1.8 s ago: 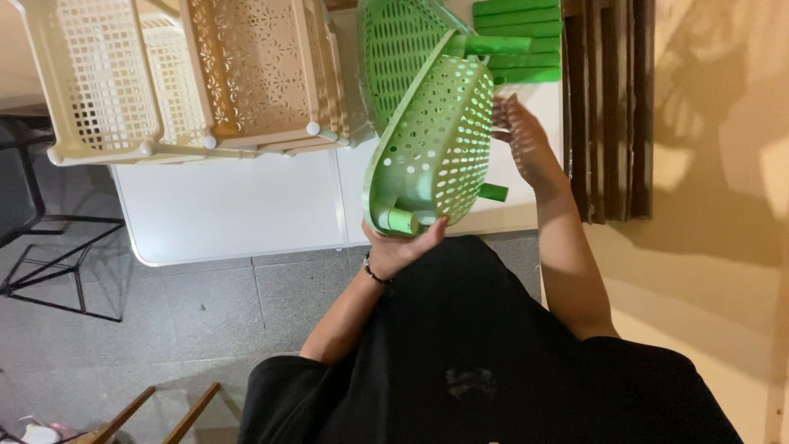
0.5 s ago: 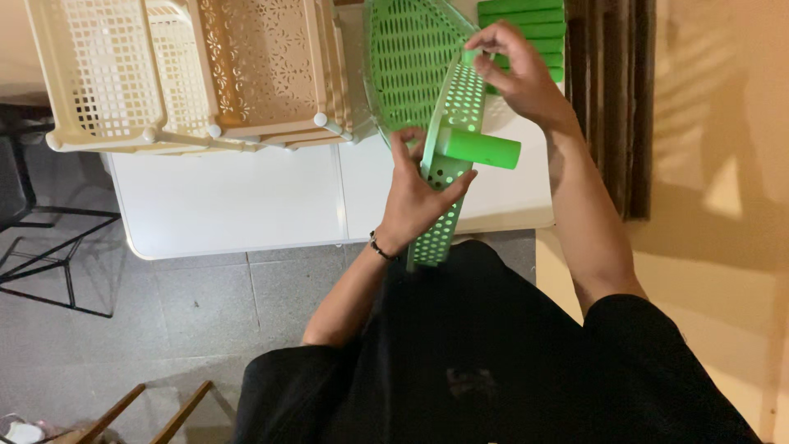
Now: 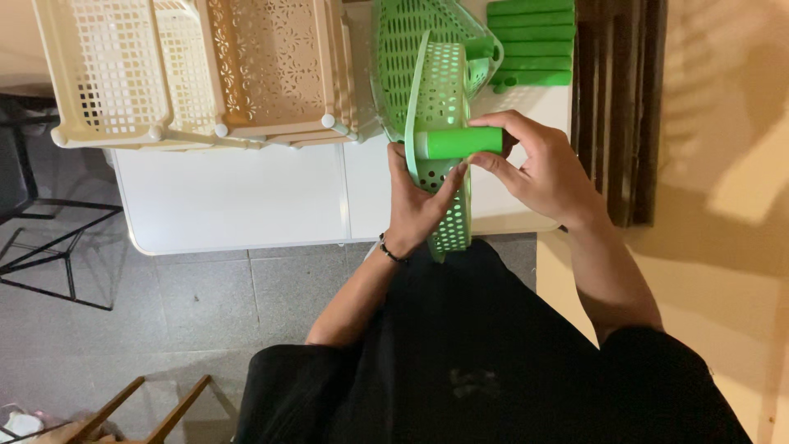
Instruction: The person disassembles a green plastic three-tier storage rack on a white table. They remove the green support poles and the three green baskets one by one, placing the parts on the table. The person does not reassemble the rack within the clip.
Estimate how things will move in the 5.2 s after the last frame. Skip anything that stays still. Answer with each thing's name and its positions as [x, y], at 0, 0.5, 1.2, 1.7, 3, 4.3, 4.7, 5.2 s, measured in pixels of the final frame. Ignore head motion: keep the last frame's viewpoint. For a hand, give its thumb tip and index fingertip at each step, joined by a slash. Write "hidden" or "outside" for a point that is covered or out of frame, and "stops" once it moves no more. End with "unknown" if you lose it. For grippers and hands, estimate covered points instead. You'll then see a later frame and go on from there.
green triangular plastic basket: [441, 148] [441, 152] [426, 150] [430, 135] [434, 128] [481, 132] [476, 175] [449, 143]
green support pole: [465, 143] [469, 146] [598, 106] [554, 101] [557, 88] stops
green support pole: hidden [479, 59] [471, 58] [473, 50] [480, 49] [554, 23] [473, 133] [457, 159]
left hand: [463, 167]/[427, 146] [464, 171]/[426, 140] [446, 166]/[405, 143] [441, 160]/[402, 143] [443, 160]/[402, 141] [419, 167]/[396, 103] [477, 182]/[419, 122] [462, 192]/[400, 160]
right hand: [468, 161]/[472, 124] [477, 159]/[482, 130] [572, 128]/[580, 107] [536, 117]/[548, 106] [531, 122]/[556, 97] [536, 89]/[511, 90] [505, 97]/[488, 105] [490, 178]/[488, 131]

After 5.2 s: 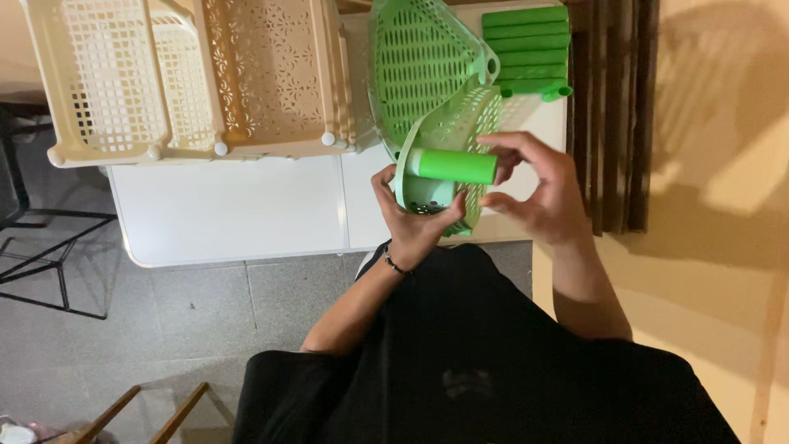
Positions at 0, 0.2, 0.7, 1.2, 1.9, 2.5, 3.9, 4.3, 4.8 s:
green triangular plastic basket: [449, 150] [448, 145] [445, 138] [450, 139] [434, 153] [425, 148] [423, 149] stops
green support pole: [557, 92] [557, 92] [557, 92] [557, 92] [557, 92] [557, 92] [557, 92] [545, 89] [539, 98]
green support pole: [457, 166] [456, 162] [459, 168] [476, 162] [550, 140] [511, 119] [501, 114] stops
left hand: [462, 199]/[401, 166] [458, 193]/[400, 161] [457, 192]/[403, 159] [466, 189]/[413, 151] [438, 185]/[378, 144] [423, 193]/[361, 162] [422, 200]/[359, 172] stops
right hand: [490, 188]/[487, 141] [463, 182]/[474, 149] [472, 188]/[479, 156] [486, 180]/[491, 150] [547, 159]/[550, 135] [506, 125]/[513, 115] [515, 113]/[541, 108] [519, 106]/[536, 102] [514, 116]/[534, 110]

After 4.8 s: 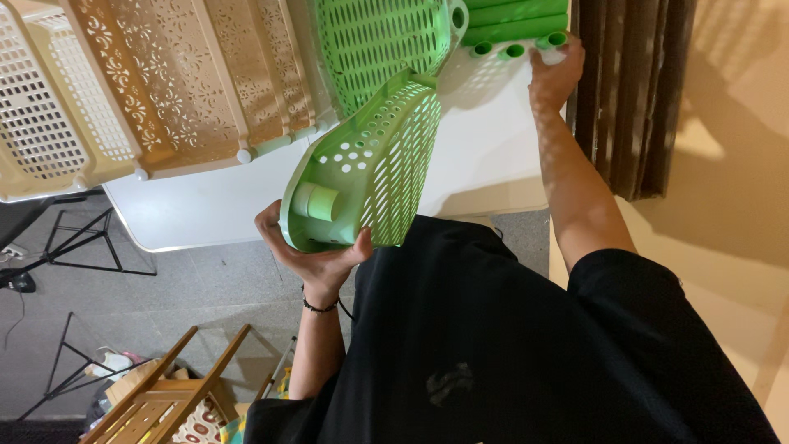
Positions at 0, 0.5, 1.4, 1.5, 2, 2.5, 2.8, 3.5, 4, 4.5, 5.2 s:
green triangular plastic basket: [365, 163] [369, 163] [360, 163] [359, 164] [359, 163] [401, 152] [420, 131] [470, 56] [469, 63] [472, 127] [414, 77]
left hand: [368, 229]/[289, 204] [370, 233]/[292, 208] [364, 235]/[288, 212] [364, 235]/[287, 212] [365, 239]/[288, 214] [441, 254]/[442, 260] [445, 233]/[468, 253] [406, 182]/[381, 170] [409, 157]/[408, 144] [370, 159]/[366, 143] [355, 145]/[340, 122]
right hand: [531, 51]/[558, 39] [486, 71]/[511, 64] [497, 54]/[521, 43] [498, 52]/[522, 42] [497, 63]/[530, 56] [536, 119]/[493, 129] [510, 139]/[513, 111] [468, 138]/[502, 112] [458, 154]/[500, 120] [709, 123]/[664, 93] [487, 100]/[490, 86]

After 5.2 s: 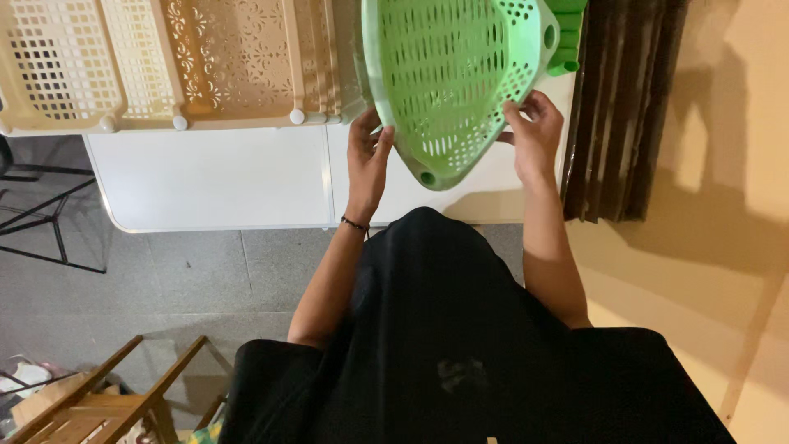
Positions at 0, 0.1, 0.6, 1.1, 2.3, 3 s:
green triangular plastic basket: [454, 74] [446, 64] [431, 55] [430, 55] [436, 60] [452, 60]
left hand: [390, 127]/[376, 108] [388, 128]/[377, 111] [373, 105]/[365, 92] [374, 106]/[366, 94] [379, 109]/[370, 97] [387, 190]/[377, 162]
right hand: [507, 105]/[510, 95] [494, 96]/[496, 88] [469, 81]/[475, 75] [467, 77]/[472, 68] [478, 85]/[487, 77] [444, 179]/[470, 147]

